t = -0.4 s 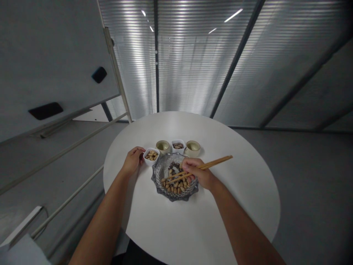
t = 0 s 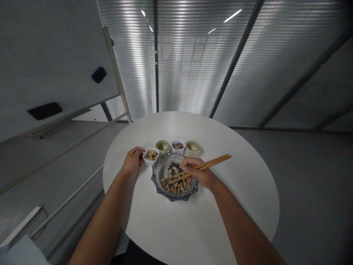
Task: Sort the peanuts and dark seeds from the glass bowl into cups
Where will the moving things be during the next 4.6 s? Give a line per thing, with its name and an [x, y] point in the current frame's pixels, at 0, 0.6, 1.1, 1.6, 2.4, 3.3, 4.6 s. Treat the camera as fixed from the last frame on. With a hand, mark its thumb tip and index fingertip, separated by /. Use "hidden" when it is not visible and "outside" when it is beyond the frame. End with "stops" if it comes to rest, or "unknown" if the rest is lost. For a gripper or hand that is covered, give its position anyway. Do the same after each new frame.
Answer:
wooden chopsticks: [198, 168] [198, 168] [198, 163] [217, 160] [213, 162] [202, 162] [219, 161]
right hand: [182, 167]/[187, 173] [181, 166]/[185, 174] [186, 153]/[188, 166] [205, 143]/[200, 152] [198, 156]/[203, 168] [187, 155]/[193, 167] [203, 145]/[202, 160]

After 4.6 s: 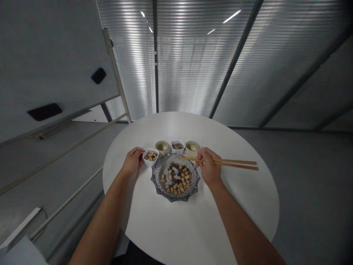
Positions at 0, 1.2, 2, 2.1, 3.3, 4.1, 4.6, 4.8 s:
wooden chopsticks: [218, 161] [200, 163] [195, 165] [196, 165] [208, 165] [201, 164] [207, 166] [201, 164]
peanut in shell: hidden hidden hidden hidden [170, 171] [169, 172] [167, 155] [164, 150]
right hand: [201, 146]/[201, 161] [185, 154]/[188, 167] [183, 155]/[183, 168] [186, 153]/[185, 167] [187, 155]/[192, 167] [185, 155]/[187, 168] [197, 152]/[188, 162] [193, 151]/[185, 159]

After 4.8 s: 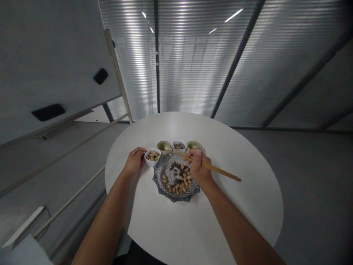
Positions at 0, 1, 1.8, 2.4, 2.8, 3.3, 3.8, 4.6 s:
wooden chopsticks: [204, 164] [198, 168] [194, 168] [205, 168] [196, 167] [204, 170] [196, 168] [195, 163]
peanut in shell: [164, 177] [164, 177] [164, 173] [166, 152] hidden hidden hidden hidden
peanut in shell: hidden hidden hidden [166, 181] [166, 181] [166, 181] [166, 179] [164, 151]
right hand: [196, 151]/[188, 159] [185, 157]/[185, 172] [179, 159]/[180, 171] [194, 152]/[187, 162] [183, 153]/[182, 162] [185, 161]/[189, 173] [181, 158]/[182, 172] [183, 150]/[181, 157]

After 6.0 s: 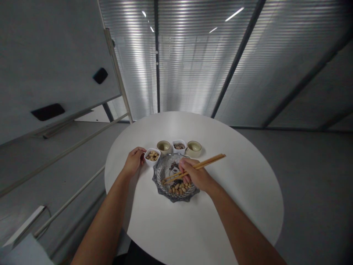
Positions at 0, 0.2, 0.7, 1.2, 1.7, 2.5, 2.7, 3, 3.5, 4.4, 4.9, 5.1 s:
wooden chopsticks: [195, 167] [195, 169] [196, 167] [193, 160] [212, 159] [199, 168] stops
peanut in shell: [164, 182] [164, 181] [163, 179] [164, 148] hidden hidden hidden hidden hidden hidden hidden hidden
right hand: [180, 159]/[183, 173] [178, 163]/[182, 174] [184, 156]/[182, 171] [182, 146]/[179, 155] [194, 151]/[198, 165] [182, 164]/[187, 175] [184, 166]/[188, 175] [183, 166]/[188, 174] [183, 160]/[185, 173] [183, 156]/[185, 171] [184, 160]/[189, 172] [183, 160]/[188, 173]

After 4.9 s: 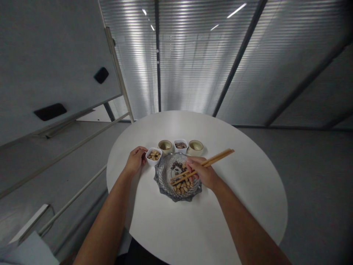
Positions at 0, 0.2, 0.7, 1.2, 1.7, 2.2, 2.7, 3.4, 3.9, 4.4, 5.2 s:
wooden chopsticks: [202, 166] [203, 165] [201, 165] [202, 164] [209, 157] [219, 160] [216, 160] [210, 159] [209, 157] [223, 160] [213, 161]
right hand: [186, 160]/[191, 172] [185, 159]/[190, 172] [184, 159]/[190, 172] [191, 151]/[189, 167] [202, 142]/[192, 152] [202, 147]/[201, 161] [201, 149]/[200, 165] [196, 147]/[196, 161] [199, 142]/[192, 152] [202, 148]/[203, 162] [205, 146]/[194, 159]

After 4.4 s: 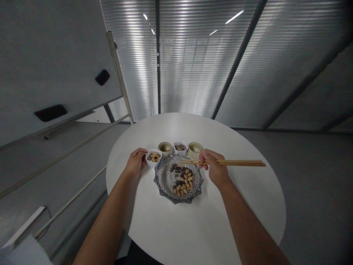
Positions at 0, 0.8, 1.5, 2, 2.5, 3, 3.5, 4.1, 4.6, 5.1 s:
wooden chopsticks: [222, 163] [212, 163] [222, 160] [221, 161] [223, 160] [227, 159] [217, 161] stops
right hand: [202, 150]/[202, 164] [204, 148]/[194, 161] [204, 150]/[207, 164] [202, 155]/[208, 167] [203, 152]/[207, 165] [207, 152]/[210, 166] [198, 153]/[203, 166] [197, 154]/[201, 166] [200, 152]/[202, 166] [196, 155]/[202, 167]

